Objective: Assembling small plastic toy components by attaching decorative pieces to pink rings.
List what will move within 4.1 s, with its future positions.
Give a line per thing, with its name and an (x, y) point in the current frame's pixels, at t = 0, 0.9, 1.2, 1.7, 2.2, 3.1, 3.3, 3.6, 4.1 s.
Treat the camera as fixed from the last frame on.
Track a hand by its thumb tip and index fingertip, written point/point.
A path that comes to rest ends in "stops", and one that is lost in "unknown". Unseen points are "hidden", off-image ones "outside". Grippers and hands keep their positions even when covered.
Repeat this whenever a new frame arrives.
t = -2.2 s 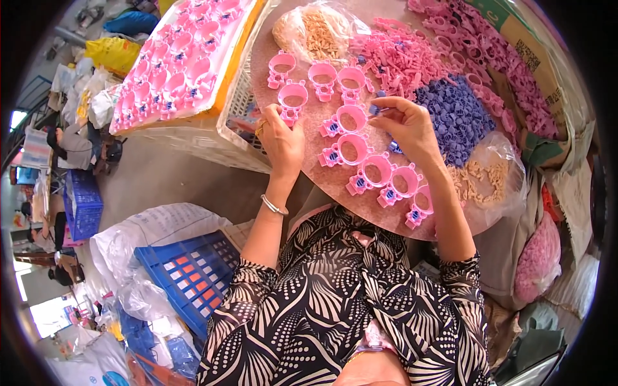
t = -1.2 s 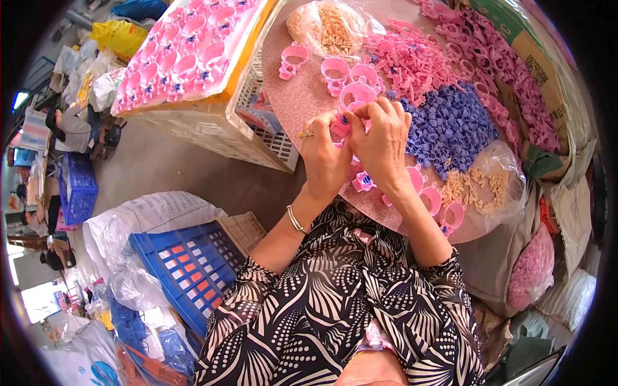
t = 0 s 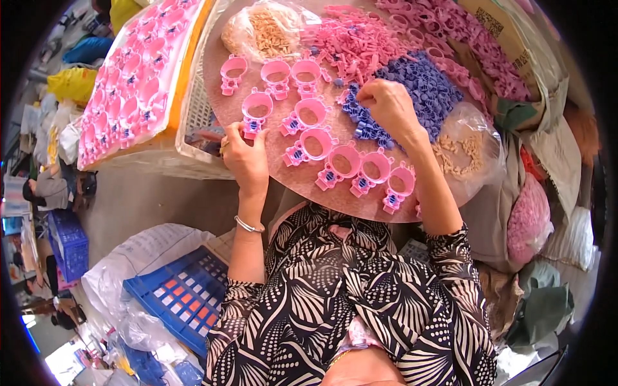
pink plastic toy ring: (276, 76) (276, 77) (277, 67) (321, 88) (342, 101) (348, 103) (348, 100) (334, 87) (278, 56)
small blue decorative piece: hidden (374, 99) (373, 93) (349, 97) (349, 108) (349, 129) (348, 121) (338, 109) (281, 72)
left hand: (266, 131)/(242, 126) (260, 68)/(257, 63) (261, 60)/(256, 50) (306, 92)/(303, 81) (331, 90)/(330, 85) (335, 89)/(336, 85) (333, 88)/(335, 83) (320, 74)/(321, 70) (267, 46)/(263, 47)
right hand: (365, 102)/(362, 96) (375, 104)/(374, 95) (375, 96)/(370, 90) (355, 100)/(355, 93) (356, 118)/(352, 115) (359, 128)/(354, 119) (355, 120)/(351, 105) (341, 103)/(349, 59) (346, 81)/(344, 73)

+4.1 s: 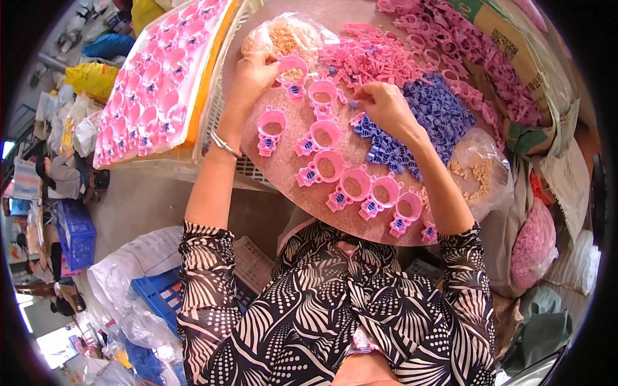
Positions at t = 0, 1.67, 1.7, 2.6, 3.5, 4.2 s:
pink plastic toy ring: (323, 96) (320, 70) (322, 71) (329, 81) (322, 80) (323, 90)
small blue decorative piece: (353, 104) (328, 88) (327, 88) (337, 100) (324, 96) (314, 104)
left hand: (281, 63)/(278, 64) (325, 93)/(309, 78) (326, 95)/(308, 80) (334, 109)/(326, 92) (323, 100)/(326, 90) (273, 80)/(264, 72)
right hand: (358, 102)/(356, 94) (333, 90)/(338, 83) (333, 93)/(338, 86) (345, 101)/(345, 96) (356, 83)/(356, 71) (370, 113)/(369, 103)

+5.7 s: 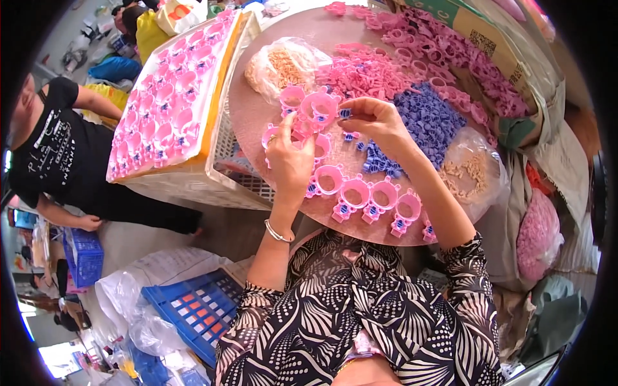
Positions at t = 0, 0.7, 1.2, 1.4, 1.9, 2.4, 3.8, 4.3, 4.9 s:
pink plastic toy ring: (317, 111) (327, 115) (314, 113) (316, 112) (305, 113) (310, 117) (263, 133) (253, 110) (263, 113)
small blue decorative piece: (345, 114) (318, 132) (310, 129) (308, 129) (302, 130) hidden (259, 150) (252, 124) (261, 128)
left hand: (311, 136)/(292, 113) (325, 141)/(305, 118) (315, 139)/(295, 114) (320, 140)/(298, 115) (314, 139)/(292, 118) (309, 143)/(301, 132) (272, 154)/(248, 144) (261, 126)/(244, 121) (272, 133)/(253, 121)
right hand: (344, 124)/(339, 108) (321, 127)/(322, 123) (324, 115)/(321, 107) (318, 124)/(317, 119) (327, 104)/(345, 90) (313, 103)/(306, 116) (335, 94)/(331, 89) (294, 84)/(291, 86) (290, 70)/(288, 71)

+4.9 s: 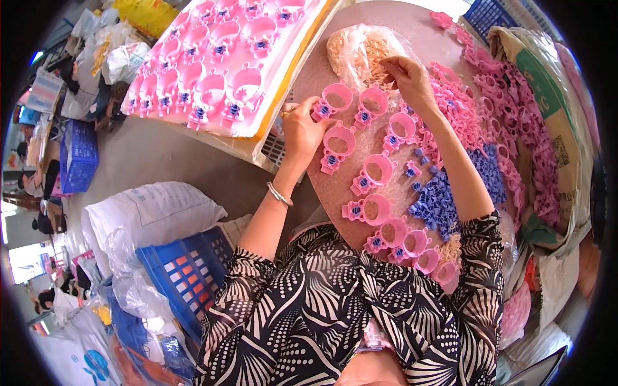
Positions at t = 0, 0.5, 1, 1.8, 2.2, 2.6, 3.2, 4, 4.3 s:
pink plastic toy ring: (334, 99) (337, 102) (338, 103) (338, 104) (334, 96) (350, 98) (382, 130) (331, 100) (329, 100)
small blue decorative piece: (323, 111) (327, 112) (330, 111) (330, 111) (324, 107) (337, 113) (368, 150) (321, 114) (319, 113)
left hand: (333, 121)/(318, 100) (337, 123)/(317, 97) (339, 124)/(313, 91) (338, 122)/(315, 94) (335, 116)/(312, 92) (347, 121)/(320, 94) (370, 159)/(353, 128) (335, 123)/(314, 103) (325, 124)/(305, 103)
right hand: (382, 67)/(378, 65) (336, 95)/(332, 92) (337, 94)/(334, 92) (338, 102)/(333, 97) (344, 97)/(343, 92) (361, 114)/(360, 105) (375, 145)/(376, 136) (392, 89)/(392, 85) (387, 78)/(382, 77)

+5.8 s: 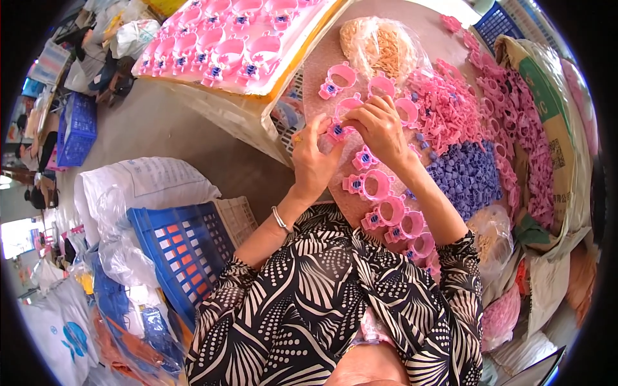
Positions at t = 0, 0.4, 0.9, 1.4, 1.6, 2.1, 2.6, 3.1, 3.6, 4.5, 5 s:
pink plastic toy ring: (346, 116) (344, 115) (340, 116) (344, 106) (333, 107) (336, 114) (358, 113) (361, 119) (363, 122) (370, 125) (369, 125)
small blue decorative piece: (338, 130) (337, 129) (337, 126) (337, 122) (324, 121) (327, 128) (346, 127) (352, 135) (354, 137) (361, 139) (360, 140)
left hand: (345, 140)/(323, 114) (341, 141)/(325, 114) (335, 142)/(324, 122) (343, 133)/(325, 115) (331, 128)/(313, 115) (335, 135)/(318, 120) (351, 139)/(335, 121) (355, 145)/(346, 129) (360, 153)/(346, 130) (366, 153)/(353, 131) (365, 153)/(354, 130)
right hand: (349, 124)/(350, 118) (352, 131)/(345, 120) (343, 136)/(336, 124) (351, 108)/(344, 101) (370, 103)/(361, 94) (365, 134)/(363, 135) (364, 122)/(358, 115) (362, 129)/(363, 123) (371, 139)/(365, 127) (373, 136)/(372, 131) (376, 137)/(371, 131)

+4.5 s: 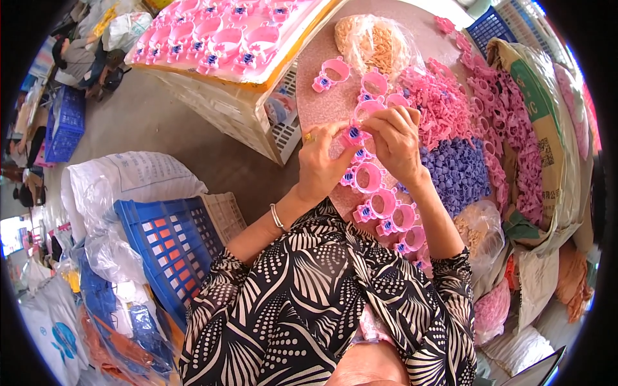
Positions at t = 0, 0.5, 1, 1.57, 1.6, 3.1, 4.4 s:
pink plastic toy ring: (365, 117) (363, 118) (367, 125) (363, 133) (363, 131) (347, 106) (347, 106)
small blue decorative piece: (354, 132) (353, 133) (353, 136) (352, 139) (350, 136) (324, 118) (324, 118)
left hand: (358, 146)/(347, 123) (358, 146)/(348, 123) (357, 151)/(344, 124) (355, 152)/(342, 125) (354, 151)/(340, 125) (329, 132)/(319, 105) (371, 105)/(362, 77)
right hand: (366, 129)/(366, 124) (369, 130)/(364, 124) (362, 132)/(362, 115) (371, 140)/(359, 129) (371, 139)/(359, 127) (382, 65)/(380, 64) (382, 83)/(377, 76)

